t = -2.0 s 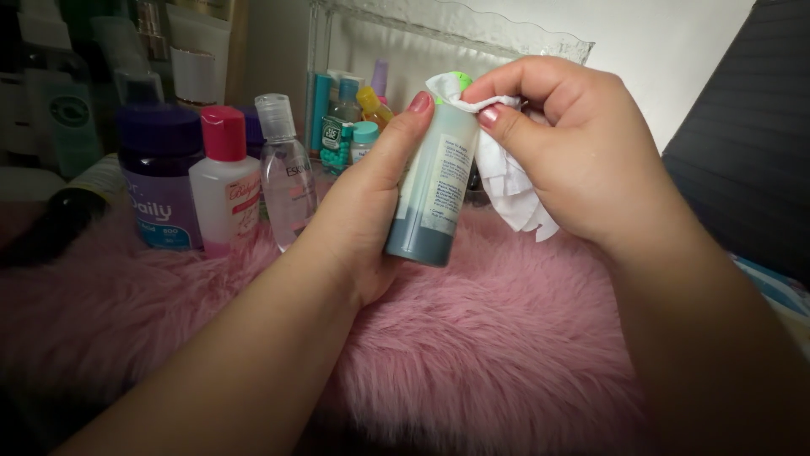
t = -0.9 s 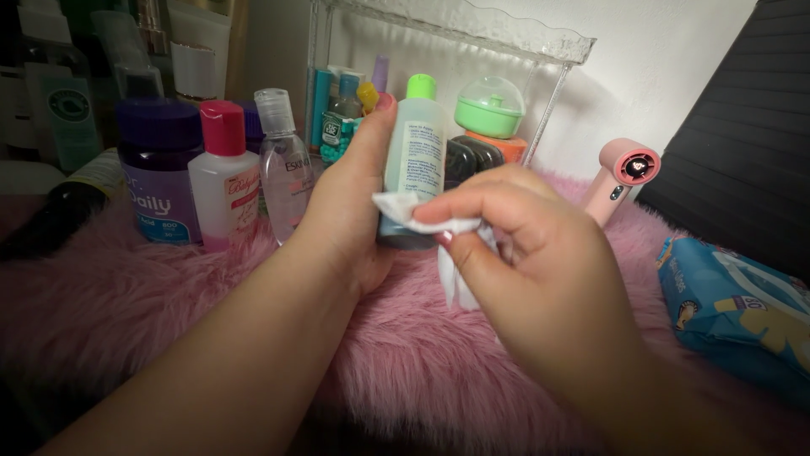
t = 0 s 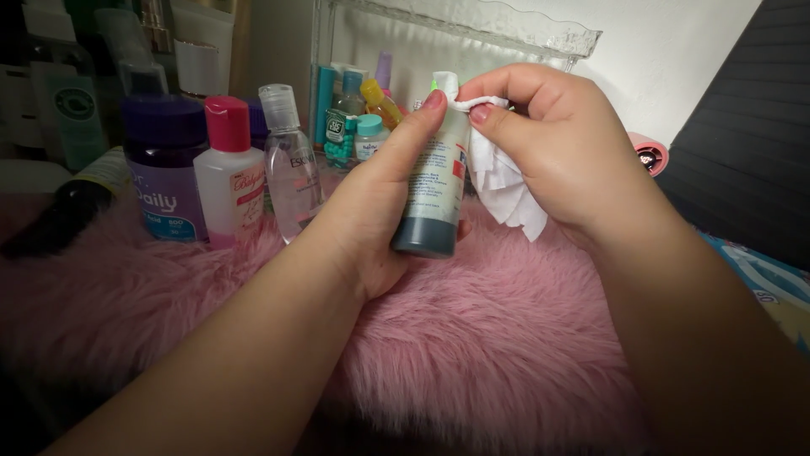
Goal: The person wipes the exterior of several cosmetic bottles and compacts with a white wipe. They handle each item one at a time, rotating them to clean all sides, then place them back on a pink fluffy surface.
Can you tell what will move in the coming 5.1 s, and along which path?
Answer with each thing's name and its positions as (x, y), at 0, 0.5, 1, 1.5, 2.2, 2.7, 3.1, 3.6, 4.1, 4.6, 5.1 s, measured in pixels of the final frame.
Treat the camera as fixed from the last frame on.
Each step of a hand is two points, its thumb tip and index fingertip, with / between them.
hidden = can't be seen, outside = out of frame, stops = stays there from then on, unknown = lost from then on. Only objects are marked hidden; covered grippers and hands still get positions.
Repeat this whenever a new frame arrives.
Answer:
white wipe: (501, 177) (501, 169) (502, 167) (493, 172) (544, 139) (530, 178) (490, 220) (520, 239) stops
bottle with lime green cap: (435, 175) (438, 176) (442, 176) (440, 172) (511, 83) (518, 63) (571, 26) (564, 11) (285, 33) (259, 68) (259, 68)
left hand: (432, 98)/(460, 134) (434, 95)/(466, 136) (432, 94)/(469, 144) (416, 93)/(462, 128) outside/(496, 59) outside/(498, 39) outside (605, 33)/outside (286, 31)/outside (260, 62)/(284, 44) (356, 121)/(341, 101)
right hand: (474, 111)/(455, 99) (472, 105)/(452, 96) (479, 107)/(457, 94) (482, 119)/(459, 100) (552, 50)/(534, 8) (556, 92)/(537, 44) (542, 141)/(498, 124) (532, 179)/(504, 176) (537, 195)/(506, 195) stops

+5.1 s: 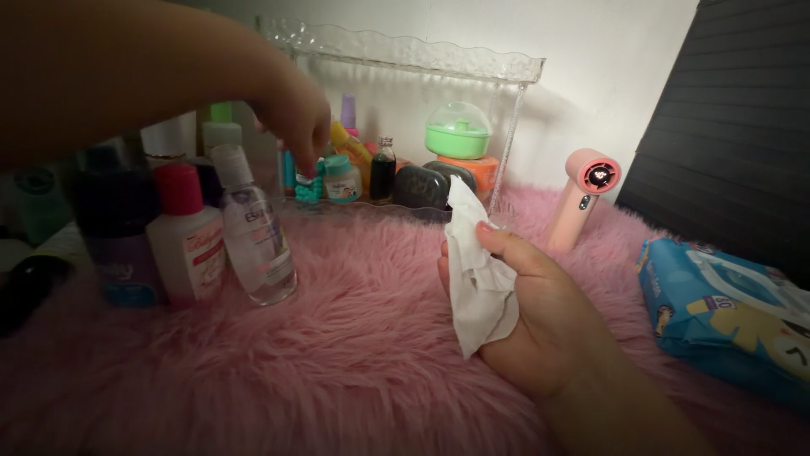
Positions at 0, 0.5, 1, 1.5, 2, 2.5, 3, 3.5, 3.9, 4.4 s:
white wipe: (478, 272) (477, 272) (471, 273) (463, 263) (438, 167) (429, 140) (422, 196) (450, 147) (427, 183) (491, 145)
green Tic Tac box: (309, 181) (306, 175) (404, 203) (391, 178) (385, 134) (373, 181) (392, 155) (406, 157) (394, 155) (390, 169)
left hand: (314, 174)/(300, 156) (310, 167)/(311, 157) (401, 197)/(404, 182) (383, 156)/(395, 148) (373, 103)/(375, 99) (356, 144)/(389, 146) (397, 145)/(420, 131) (399, 142)/(425, 137) (395, 141)/(418, 132) (376, 147)/(411, 149)
right hand: (487, 230)/(458, 230) (489, 230)/(458, 229) (489, 236)/(455, 227) (476, 226)/(444, 218) (452, 134)/(430, 128) (461, 129)/(454, 120) (430, 162)/(420, 143) (453, 139)/(470, 112) (429, 157)/(421, 135) (501, 134)/(493, 114)

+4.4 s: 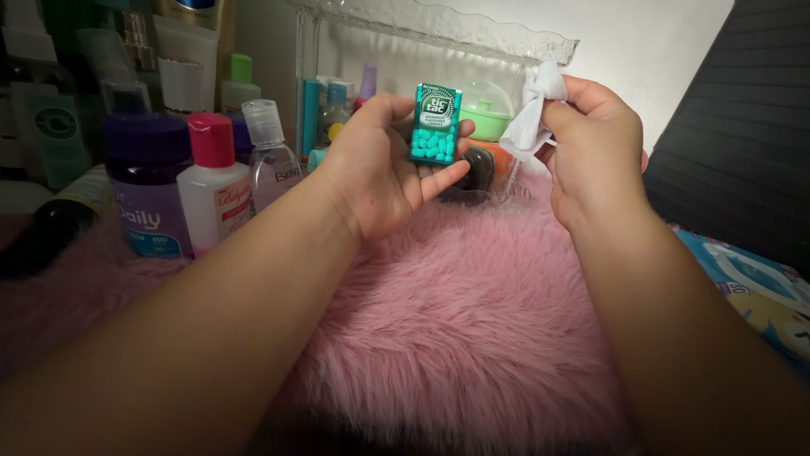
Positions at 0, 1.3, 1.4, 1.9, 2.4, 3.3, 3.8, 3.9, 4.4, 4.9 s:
white wipe: (532, 114) (470, 145) (467, 151) (477, 154) (469, 160) (470, 139) (479, 161) (483, 143) (459, 152) (484, 151)
green Tic Tac box: (435, 124) (436, 125) (424, 117) (434, 116) (447, 129) (455, 143) (448, 133) (448, 132) (442, 143) (455, 137)
left hand: (414, 104)/(449, 110) (447, 119)/(432, 111) (435, 106)/(420, 104) (421, 100)/(427, 109) (443, 114)/(445, 124) (438, 119)/(454, 131) (433, 111)/(451, 126) (432, 116)/(447, 130) (430, 119)/(444, 135) (446, 120)/(452, 127)
right hand: (545, 102)/(538, 80) (471, 120)/(457, 115) (465, 129)/(453, 126) (478, 126)/(469, 132) (474, 126)/(464, 117) (471, 121)/(469, 98) (480, 141)/(469, 130) (485, 128)/(472, 125) (459, 139)/(446, 118) (482, 117)/(468, 103)

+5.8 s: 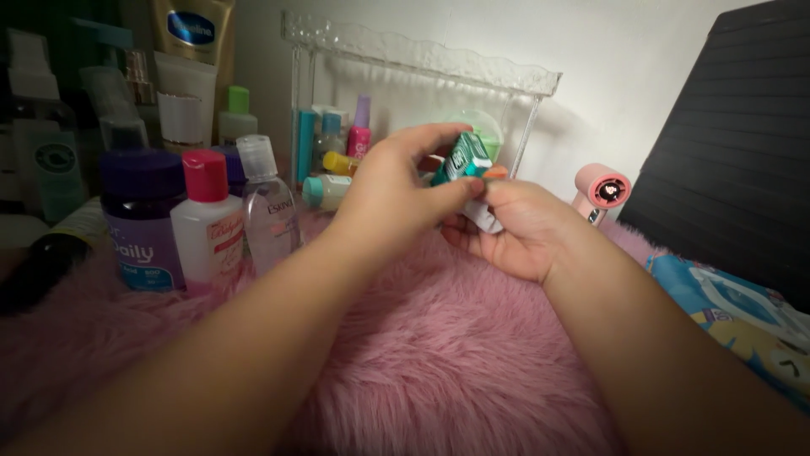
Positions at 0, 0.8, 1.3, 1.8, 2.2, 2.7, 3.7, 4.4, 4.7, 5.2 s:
white wipe: (482, 213) (465, 183) (467, 182) (473, 177) (480, 174) (479, 170) (475, 153) (461, 144) (432, 168) (439, 151)
green Tic Tac box: (463, 162) (231, 140) hidden hidden hidden hidden hidden hidden hidden hidden
small jar with turquoise lid: (328, 193) (328, 193) (328, 193) (351, 184) (350, 141) (466, 161) (401, 205) (402, 208) (386, 205) (400, 202)
left hand: (477, 186)/(466, 127) (272, 144)/(220, 136) (355, 159)/(331, 143) (332, 192)/(318, 184) (354, 148)/(338, 134) (444, 132)/(434, 152) (434, 154)/(424, 126) (406, 145)/(428, 151) (389, 143)/(412, 144) (407, 149)/(405, 145)
right hand: (465, 178)/(445, 174) (469, 174)/(458, 180) (473, 173)/(464, 180) (479, 165)/(466, 171) (491, 156)/(483, 151) (516, 145)/(512, 146) (486, 148)/(458, 145) (471, 151)/(454, 155) (442, 181)/(441, 168) (445, 147)/(436, 149)

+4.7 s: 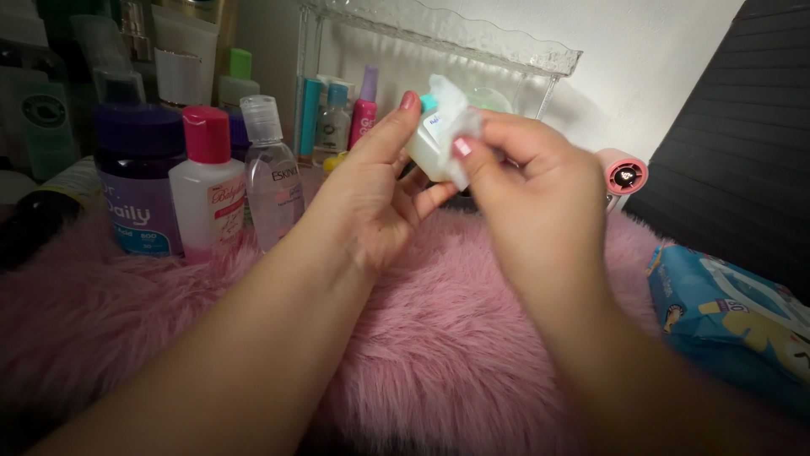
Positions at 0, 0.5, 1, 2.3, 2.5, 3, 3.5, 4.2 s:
white wipe: (456, 127) (464, 110) (469, 122) (511, 125) (518, 133) (499, 139) (494, 133) (495, 128)
small jar with turquoise lid: (433, 139) (451, 148) (441, 135) (471, 134) (471, 124) (453, 119) (455, 123) (456, 114)
left hand: (407, 99)/(430, 104) (427, 106)/(422, 106) (409, 96)/(426, 97) (466, 124)/(446, 100) (446, 106)/(444, 89) (430, 103)/(431, 91) (460, 120)/(448, 97) (440, 100)/(462, 108)
right hand: (467, 142)/(465, 128) (472, 104)/(459, 108) (476, 138)/(479, 126) (526, 107)/(496, 108) (527, 121)/(493, 116) (513, 128)/(490, 117) (503, 124)/(486, 114) (505, 120)/(485, 101)

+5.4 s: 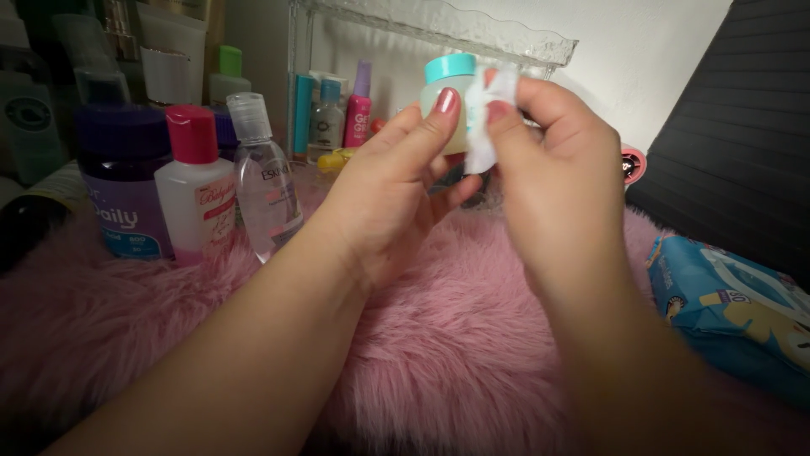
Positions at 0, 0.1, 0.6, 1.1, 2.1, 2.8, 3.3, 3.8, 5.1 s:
white wipe: (485, 119) (501, 122) (510, 112) (496, 142) (477, 169) (499, 114) (500, 120) (502, 126) (518, 125)
small jar with turquoise lid: (451, 105) (459, 107) (469, 104) (453, 106) (455, 127) (457, 141) (459, 153) (462, 159) (469, 154)
left hand: (443, 102)/(470, 108) (451, 101)/(477, 100) (438, 90)/(471, 101) (409, 98)/(447, 118) (467, 154)/(440, 102) (478, 143)/(452, 137) (479, 158)/(455, 149) (484, 166)/(459, 163) (493, 168)/(462, 141)
right hand: (492, 104)/(479, 83) (501, 104)/(480, 88) (529, 90)/(498, 86) (508, 124)/(479, 124) (494, 164)/(477, 154) (508, 98)/(480, 94) (501, 106)/(471, 109) (496, 112)/(473, 118) (524, 102)/(496, 98)

